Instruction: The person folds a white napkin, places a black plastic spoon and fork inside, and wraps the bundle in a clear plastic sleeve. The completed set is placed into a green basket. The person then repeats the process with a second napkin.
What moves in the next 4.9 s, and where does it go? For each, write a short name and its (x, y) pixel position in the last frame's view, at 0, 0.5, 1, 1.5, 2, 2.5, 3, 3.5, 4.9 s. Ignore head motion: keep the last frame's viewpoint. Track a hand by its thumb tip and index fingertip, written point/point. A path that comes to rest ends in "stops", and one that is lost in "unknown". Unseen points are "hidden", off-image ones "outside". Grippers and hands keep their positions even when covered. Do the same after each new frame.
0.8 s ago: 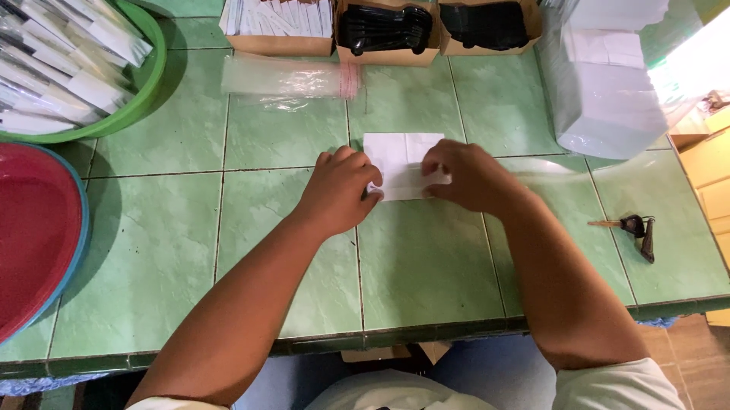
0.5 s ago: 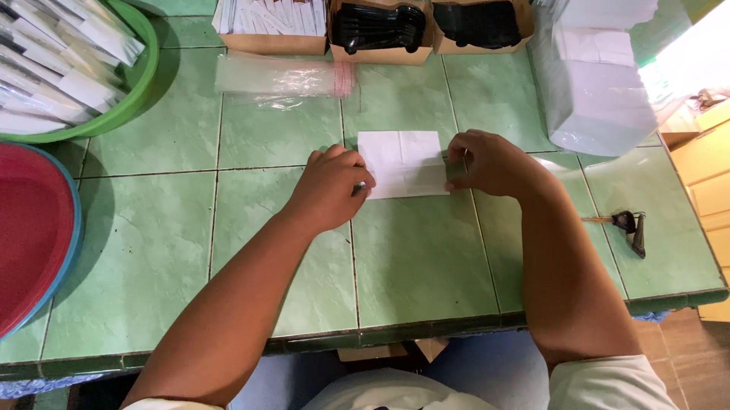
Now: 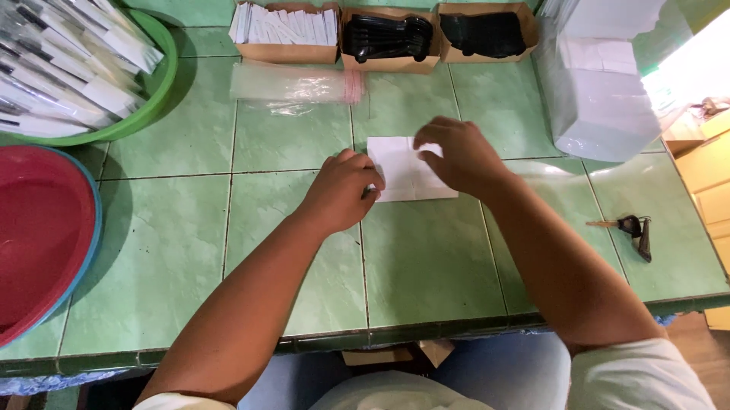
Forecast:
white paper napkin: (411, 169) (410, 171) (405, 175) (401, 176) (410, 174) (411, 175) (410, 173) (395, 184) (396, 185)
left hand: (375, 192)/(379, 192) (373, 194)/(374, 165) (373, 194)/(372, 164) (373, 194)/(378, 161) (374, 196)/(377, 172) (372, 195)/(378, 172) (372, 193)/(376, 179) (374, 195)/(367, 182) (384, 192)/(379, 191)
right hand: (422, 152)/(416, 144) (400, 143)/(393, 138) (402, 148)/(396, 145) (399, 155)/(396, 154) (433, 153)/(429, 154) (411, 143)/(403, 143) (412, 147)/(404, 144) (407, 176)/(407, 176) (414, 179)/(408, 182)

